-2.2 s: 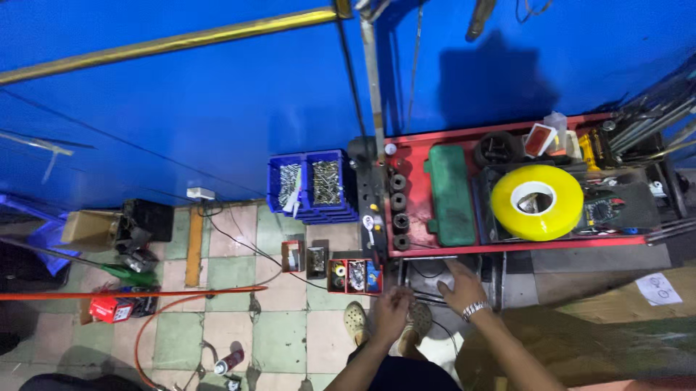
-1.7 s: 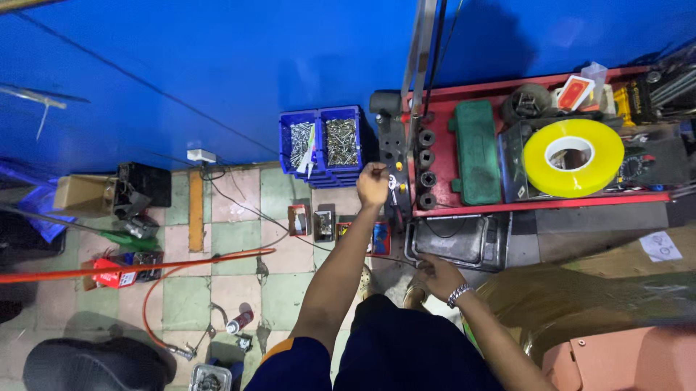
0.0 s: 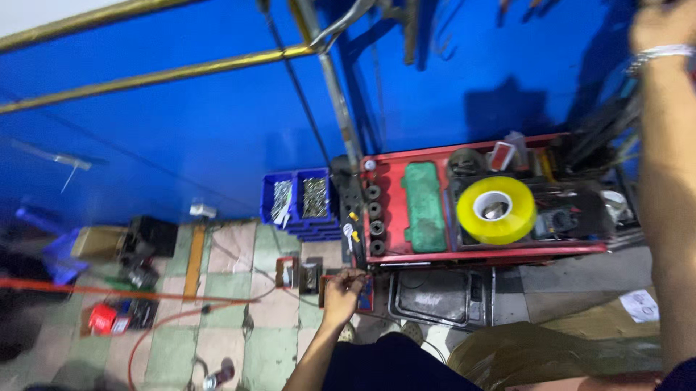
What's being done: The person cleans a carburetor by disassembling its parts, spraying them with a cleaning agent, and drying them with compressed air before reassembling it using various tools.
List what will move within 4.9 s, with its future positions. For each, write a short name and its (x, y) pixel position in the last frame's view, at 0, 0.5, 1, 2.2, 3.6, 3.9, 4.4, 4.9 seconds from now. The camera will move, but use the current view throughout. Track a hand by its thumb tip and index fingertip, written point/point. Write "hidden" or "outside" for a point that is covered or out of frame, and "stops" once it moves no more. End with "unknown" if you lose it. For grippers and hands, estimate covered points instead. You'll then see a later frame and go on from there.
red and black handled pliers: hidden hidden (439, 247) (72, 390) outside outside outside outside
left hand: (359, 278)/(362, 275) (365, 292)/(367, 290) (355, 297)/(353, 289) (56, 387)/(75, 378) outside outside outside outside

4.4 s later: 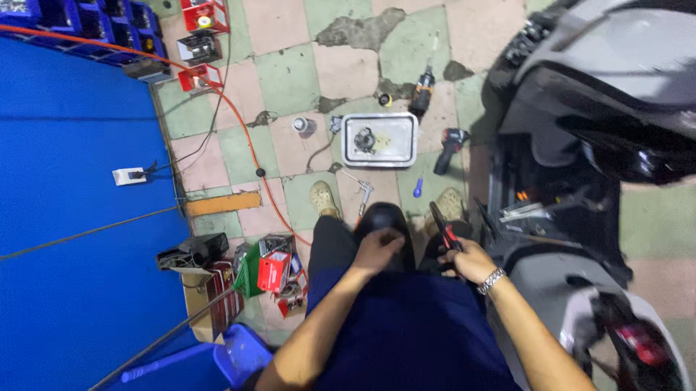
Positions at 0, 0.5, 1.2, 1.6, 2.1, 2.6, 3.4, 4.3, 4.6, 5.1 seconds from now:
red and black handled pliers: (446, 230) (391, 188) (373, 192) (363, 202) (359, 200) (360, 201) (394, 189) (397, 191) (398, 193) (383, 183)
carburetor float bowl with drain hose: (336, 124) (336, 124) (336, 124) (335, 127) (336, 127) (334, 124) (372, 148) (397, 140) stops
left hand: (403, 243)/(403, 241) (377, 190)/(375, 189) (345, 171)/(339, 169) (342, 133)/(326, 127) (333, 150)/(326, 147) (337, 131)/(326, 128) (375, 163)/(366, 154) (391, 160)/(386, 156) (390, 164)/(387, 161) (378, 169)/(378, 167)
right hand: (446, 254)/(439, 246) (395, 199)/(399, 197) (373, 206)/(375, 199) (362, 208)/(367, 200) (360, 208)/(364, 202) (361, 207)/(365, 196) (390, 203)/(395, 199) (393, 203)/(398, 199) (395, 201)/(402, 200) (378, 193)/(385, 182)

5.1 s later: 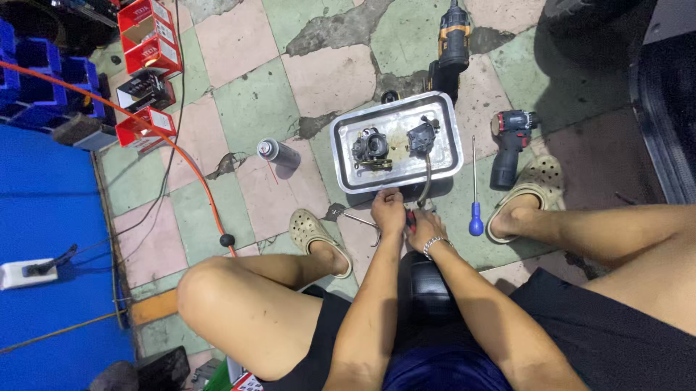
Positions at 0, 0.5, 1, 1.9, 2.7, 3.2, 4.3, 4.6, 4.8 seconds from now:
carburetor body: (371, 148) (371, 148) (371, 148) (371, 148) (353, 146) (356, 155) (350, 160) (356, 153) (351, 158)
orange and black screwdriver: hidden outside outside (448, 154) (431, 156) (423, 177) (399, 219) (393, 248) (391, 249)
left hand: (397, 193)/(396, 190) (473, 153)/(475, 149) outside (352, 154)/(334, 159) (331, 148)/(359, 139) (339, 161)/(364, 150) (332, 159)/(355, 149) (343, 152)/(359, 143) (347, 148)/(353, 144)
right hand: (405, 234)/(413, 215) (522, 188)/(535, 158) outside (463, 165)/(481, 168) (458, 172)/(477, 171) (450, 188)/(466, 187) (433, 219)/(439, 231) (433, 252)/(433, 251) (430, 250)/(423, 241)

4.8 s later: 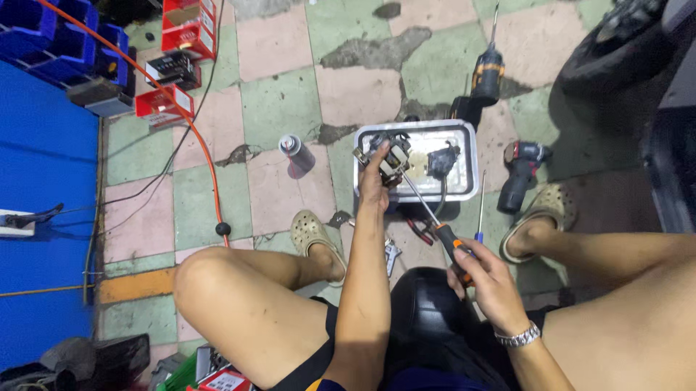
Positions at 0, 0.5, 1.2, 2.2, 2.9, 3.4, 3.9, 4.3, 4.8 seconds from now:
orange and black screwdriver: (442, 230) (439, 223) (443, 222) (445, 231) (455, 228) (462, 221) (453, 225) stops
left hand: (386, 144)/(390, 144) (396, 141)/(386, 136) (400, 146)/(389, 138) (407, 163)/(393, 153) (410, 161)/(396, 154) (401, 159)/(391, 152) stops
right hand: (458, 251)/(448, 244) (460, 241)/(444, 243) (461, 239)/(447, 240) (452, 244)/(453, 243) (468, 244)/(463, 234) (477, 233)/(479, 227) (475, 236)/(464, 238) (476, 234)/(464, 241) (476, 234)/(462, 248)

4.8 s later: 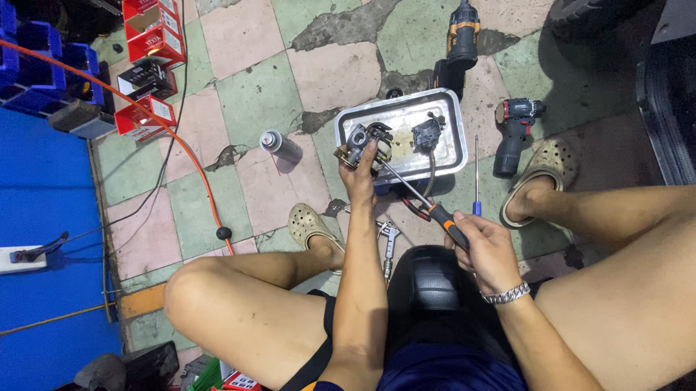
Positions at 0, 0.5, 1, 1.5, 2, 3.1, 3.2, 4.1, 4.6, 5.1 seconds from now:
carburetor body: (367, 146) (368, 147) (370, 148) (368, 150) (366, 149) (370, 147) (378, 150) (404, 172) (414, 175) (412, 174)
orange and black screwdriver: (435, 211) (436, 213) (441, 204) (437, 204) (438, 199) (440, 209) (437, 209) (429, 201) (451, 175) (448, 176)
left hand: (372, 146)/(362, 142) (375, 149)/(364, 142) (378, 149)/(366, 144) (375, 149)/(363, 144) (371, 147)/(362, 145) (376, 149)/(367, 142) (386, 154)/(378, 144) (379, 147)/(398, 157) (405, 184)/(406, 173) (398, 183)/(397, 177)
right hand: (459, 215)/(448, 230) (461, 219)/(448, 228) (467, 211)/(462, 202) (459, 213)/(464, 203) (462, 214)/(488, 184) (450, 229)/(457, 214) (446, 229)/(453, 215) (424, 162)/(415, 169) (427, 165)/(428, 158) (414, 174)/(430, 160)

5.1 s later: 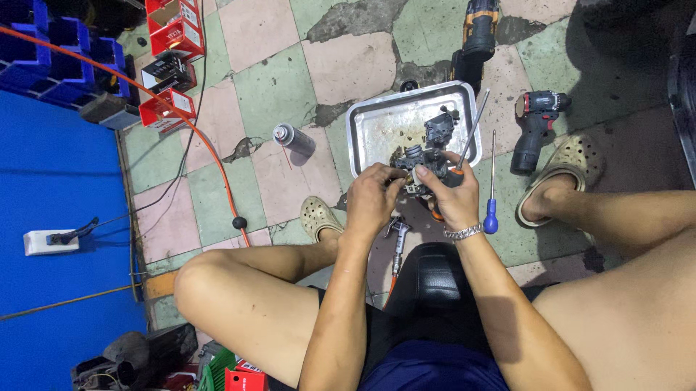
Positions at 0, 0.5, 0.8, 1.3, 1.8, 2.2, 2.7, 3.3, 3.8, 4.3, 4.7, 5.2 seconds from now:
carburetor body: (419, 172) (422, 162) (423, 165) (424, 164) (425, 163) (457, 164) (454, 166) (383, 180) (359, 171) (367, 168) stops
orange and black screwdriver: (456, 174) (456, 173) (456, 176) (458, 174) (460, 173) (487, 184) (491, 189) (446, 186) (424, 221) (417, 230) stops
left hand: (403, 181)/(402, 175) (395, 177)/(398, 175) (396, 172)/(391, 180) (398, 171)/(393, 179) (402, 168)/(397, 176) (405, 133)/(400, 135) (426, 125)/(424, 128) (350, 173)/(380, 165) (323, 171)/(353, 159) (333, 160)/(363, 150) stops
right hand: (420, 172)/(438, 157) (404, 184)/(443, 161) (404, 184)/(442, 163) (408, 181)/(443, 163) (411, 181)/(443, 164) (451, 168)/(474, 168) (471, 167)/(478, 176) (432, 177)/(443, 183) (425, 223)/(424, 218) (421, 214)/(427, 194) (425, 210)/(436, 201) (446, 217)/(453, 217)

